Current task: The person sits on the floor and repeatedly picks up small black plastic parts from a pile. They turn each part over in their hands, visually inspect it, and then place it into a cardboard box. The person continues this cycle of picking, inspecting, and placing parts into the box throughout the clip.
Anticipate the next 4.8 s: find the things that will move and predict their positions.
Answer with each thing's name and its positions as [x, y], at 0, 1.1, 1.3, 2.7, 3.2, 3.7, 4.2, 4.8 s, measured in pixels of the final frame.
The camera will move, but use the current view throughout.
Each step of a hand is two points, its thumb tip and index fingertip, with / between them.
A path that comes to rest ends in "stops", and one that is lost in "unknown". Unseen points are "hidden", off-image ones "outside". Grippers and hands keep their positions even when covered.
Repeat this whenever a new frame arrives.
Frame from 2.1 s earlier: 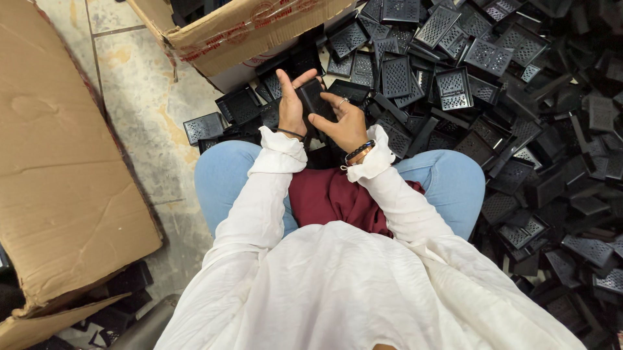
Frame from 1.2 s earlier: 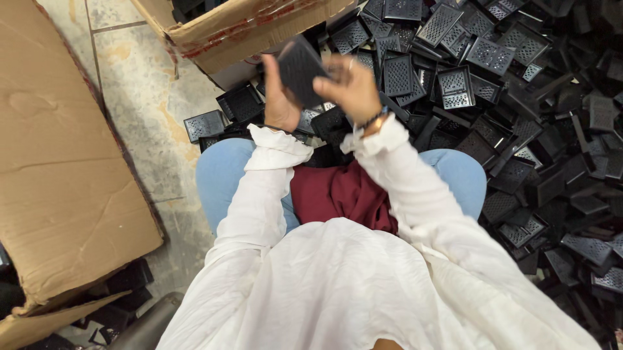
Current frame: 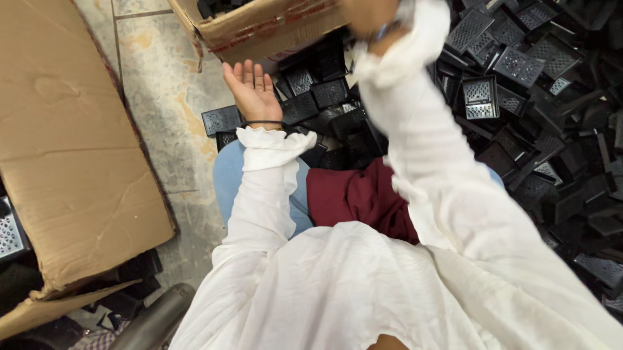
black plastic tray: [330, 93] [269, 68] [287, 73] [329, 81] [313, 88] hidden hidden hidden
perforated black plastic lid: hidden hidden [325, 70] [338, 76] [324, 84] hidden hidden hidden
black plastic tray: hidden hidden hidden hidden hidden [320, 120] [307, 97] [409, 115]
left hand: [222, 67]/[237, 59] [259, 51]/[244, 43] [244, 53]/[268, 50] [300, 60]/[318, 54] [308, 58]/[314, 47] [215, 69]/[232, 59] [258, 58]/[270, 54] [336, 71]/[325, 66]
right hand: outside [284, 87]/[300, 67] [302, 80]/[312, 74] [323, 110]/[329, 81] [340, 94]/[338, 74] outside [293, 95]/[298, 82] [405, 130]/[415, 114]

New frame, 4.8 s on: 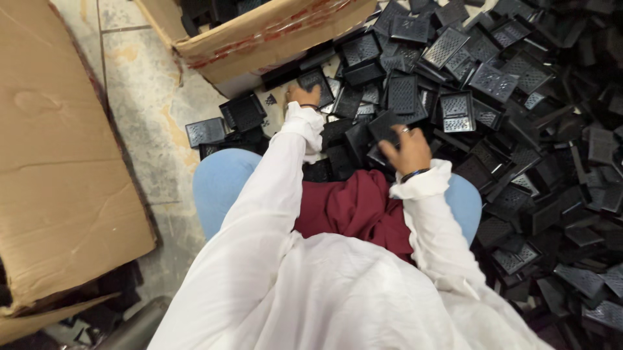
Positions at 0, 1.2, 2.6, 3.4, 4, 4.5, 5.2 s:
black plastic tray: [387, 129] [317, 127] hidden hidden hidden hidden hidden
perforated black plastic lid: [315, 87] [307, 131] hidden hidden hidden hidden hidden
black plastic tray: hidden hidden hidden [323, 62] [309, 94] [311, 82] [309, 94]
perforated black plastic lid: hidden hidden hidden hidden hidden [338, 85] [295, 94]
left hand: [317, 86]/[307, 81] [267, 97]/[305, 94] [243, 69]/[257, 68] [283, 76]/[287, 77] [288, 72]/[277, 62] [293, 69]/[292, 73] [273, 65]/[304, 65]
right hand: [384, 144]/[393, 128] [315, 149]/[325, 125] unknown

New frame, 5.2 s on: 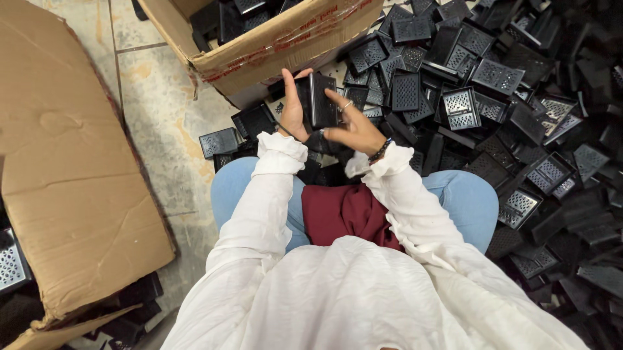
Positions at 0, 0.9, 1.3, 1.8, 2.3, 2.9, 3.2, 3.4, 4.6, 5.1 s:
black plastic tray: [320, 100] [323, 102] [320, 100] [302, 45] hidden hidden hidden hidden hidden hidden
perforated black plastic lid: [307, 101] [315, 105] [315, 103] [299, 48] hidden hidden hidden hidden hidden hidden
black plastic tray: hidden hidden hidden hidden [279, 86] [311, 104] [294, 107] [301, 112] [321, 103] [304, 104]
perforated black plastic lid: [366, 54] [366, 54] [366, 54] [366, 54] [366, 54] [366, 54] [353, 50] [357, 56] [327, 104] [313, 101]
left hand: [285, 74]/[314, 72] [291, 77]/[320, 74] [311, 83]/[316, 73] [253, 70]/[271, 53] [238, 81]/[247, 80] [308, 81]/[307, 74] [292, 82]/[282, 76] [297, 83]/[292, 79] [293, 75]/[324, 75] [301, 74]/[309, 64]
right hand: [326, 133]/[325, 93] [316, 116]/[326, 93] [314, 116]/[324, 90] [328, 58]/[334, 44] [282, 85]/[277, 73] [315, 101]/[312, 108] [347, 46]/[352, 31] [352, 42]/[351, 34] [315, 119]/[324, 93] [334, 108]/[330, 100]

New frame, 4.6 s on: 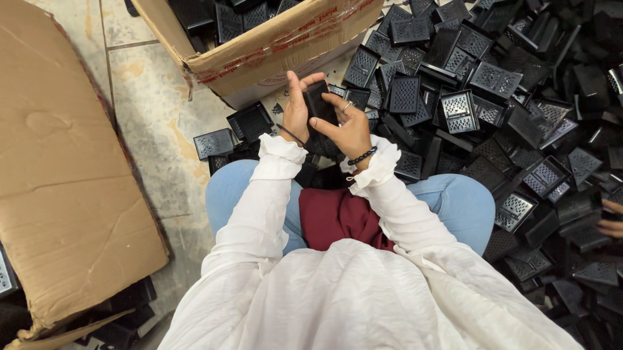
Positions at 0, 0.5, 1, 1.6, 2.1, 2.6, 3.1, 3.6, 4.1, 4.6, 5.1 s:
black plastic tray: [319, 106] [302, 106] hidden hidden hidden hidden hidden hidden hidden hidden hidden
perforated black plastic lid: [325, 107] [312, 103] hidden hidden hidden hidden hidden hidden hidden hidden hidden
perforated black plastic lid: [323, 100] [323, 100] [323, 100] [316, 97] [291, 102] [306, 125] [325, 101] [318, 109] [316, 105] [333, 77] hidden
perforated black plastic lid: hidden hidden hidden hidden [329, 99] [332, 87] [335, 99] [324, 109] [318, 107] [335, 79] hidden
left hand: [291, 77]/[322, 78] [299, 77]/[307, 65] [245, 75]/[267, 72] [305, 78]/[284, 80] [297, 78]/[277, 70] [310, 87]/[314, 98] [311, 83]/[324, 90] [287, 76]/[322, 79] [307, 82]/[314, 73] [332, 97]/[331, 81] [247, 70]/[264, 69]
right hand: [314, 123]/[322, 96] [332, 111]/[328, 102] [320, 34]/[321, 36] [313, 108]/[315, 101] [311, 102]/[310, 101] [338, 95]/[338, 96] [327, 115]/[341, 89] [317, 125]/[325, 103] [331, 118]/[331, 105] [349, 93]/[357, 82] unknown

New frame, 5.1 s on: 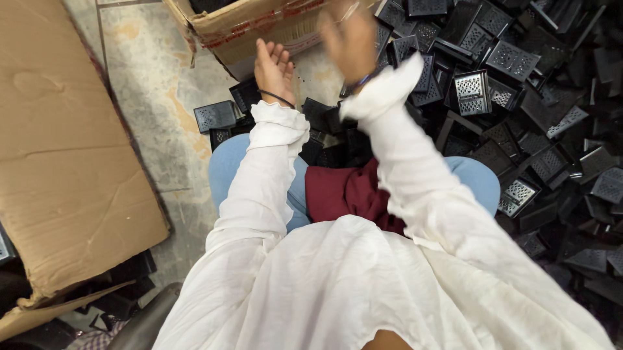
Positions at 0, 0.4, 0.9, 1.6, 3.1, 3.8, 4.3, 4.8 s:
black plastic case: hidden [338, 119] [345, 112] [332, 88] [347, 81] [341, 85] [332, 80] hidden
left hand: [255, 36]/[272, 36] [295, 40]/[302, 44] [319, 55]/[316, 58] [347, 71]/[314, 42] [336, 63]/[340, 71] [344, 68]/[345, 56] [318, 47]/[332, 39] [261, 37]/[285, 38]

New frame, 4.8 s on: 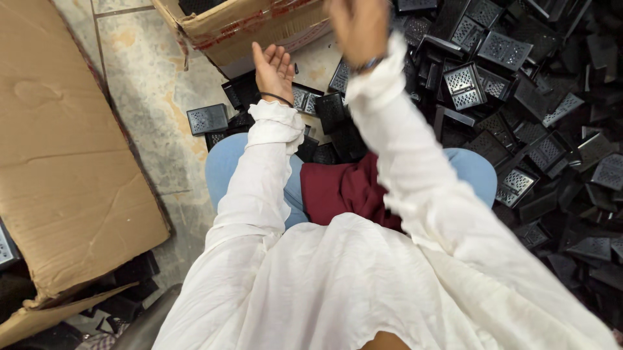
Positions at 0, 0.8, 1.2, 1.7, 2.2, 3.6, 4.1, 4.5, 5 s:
perforated black plastic lid: [303, 99] [313, 103] [338, 82] [333, 104] [332, 110] hidden hidden hidden hidden
perforated black plastic lid: hidden [417, 112] [392, 102] hidden hidden hidden hidden hidden hidden
black plastic tray: hidden hidden hidden [377, 110] [337, 103] hidden hidden hidden hidden
perforated black plastic lid: hidden hidden hidden hidden hidden hidden [292, 123] [349, 88] [351, 73]
shiny perforated plastic lid: [207, 119] [207, 119] [207, 119] [207, 119] [207, 119] [207, 119] [207, 119] [216, 111] [276, 94]
left hand: [251, 37]/[275, 37] [315, 110]/[306, 100] [315, 60]/[310, 52] [287, 73]/[324, 65] [294, 75]/[328, 71] [203, 62]/[219, 54] [214, 68]/[203, 64] [238, 113]/[195, 99] [204, 117]/[183, 119]
right hand: [307, 46]/[336, 7] [414, 111]/[419, 94] [396, 119]/[410, 97] [373, 126]/[388, 95] [333, 127]/[344, 99] [301, 75]/[299, 37] [306, 137]/[305, 121] [355, 102]/[363, 99] [306, 141]/[303, 118]

